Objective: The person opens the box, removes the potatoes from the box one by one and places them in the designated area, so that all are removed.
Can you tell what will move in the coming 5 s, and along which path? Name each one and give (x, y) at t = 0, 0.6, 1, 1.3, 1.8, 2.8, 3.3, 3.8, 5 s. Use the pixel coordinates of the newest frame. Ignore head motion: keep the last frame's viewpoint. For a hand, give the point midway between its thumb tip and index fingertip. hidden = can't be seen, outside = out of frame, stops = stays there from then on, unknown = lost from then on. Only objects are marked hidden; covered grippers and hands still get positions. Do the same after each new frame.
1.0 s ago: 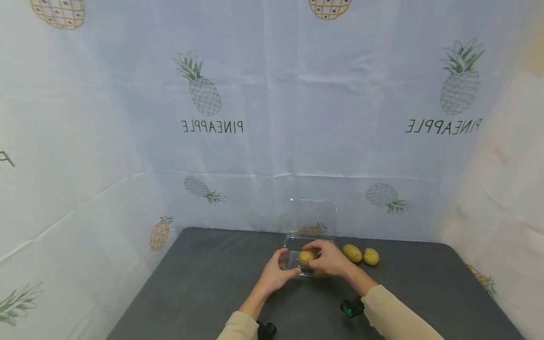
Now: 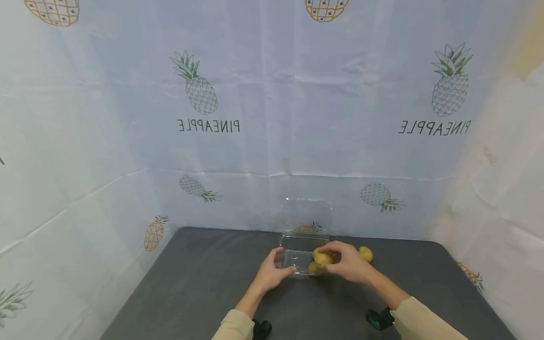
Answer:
yellow potato: (323, 257) (348, 263) (366, 261) (377, 261) (384, 260) stops
right hand: (320, 261) (345, 264) (364, 263) (374, 262) (383, 262) (382, 259) (364, 254) (348, 256) (319, 267)

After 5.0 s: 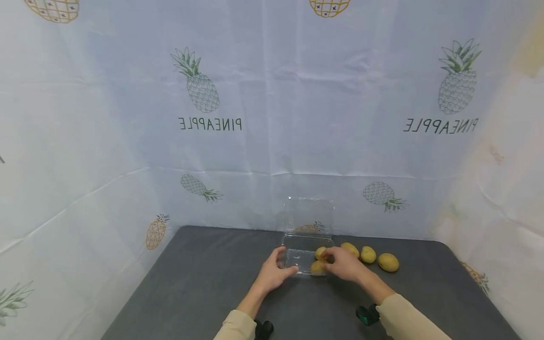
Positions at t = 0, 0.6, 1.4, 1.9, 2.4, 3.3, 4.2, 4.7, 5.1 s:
brownish yellow potato: (320, 268) (317, 265) (319, 263) (325, 254) (340, 253) (357, 269) stops
right hand: (322, 267) (318, 267) (320, 264) (326, 255) (340, 256) (358, 270) (358, 268) (343, 259) (331, 257)

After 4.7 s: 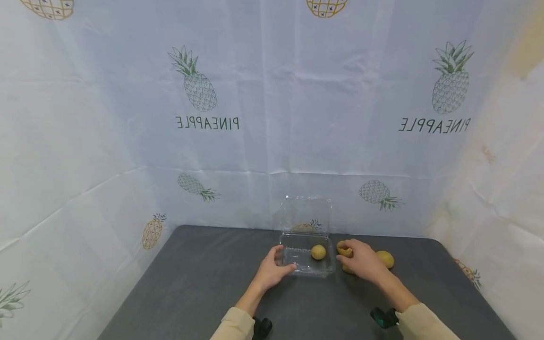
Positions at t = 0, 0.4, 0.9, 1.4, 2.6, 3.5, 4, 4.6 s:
small round yellow potato: (318, 252) (318, 252) (318, 252) (318, 253) (322, 250) (350, 256) (369, 262) (376, 269)
right hand: (340, 256) (328, 255) (319, 254) (317, 256) (319, 254) (348, 255) (366, 261) (375, 271)

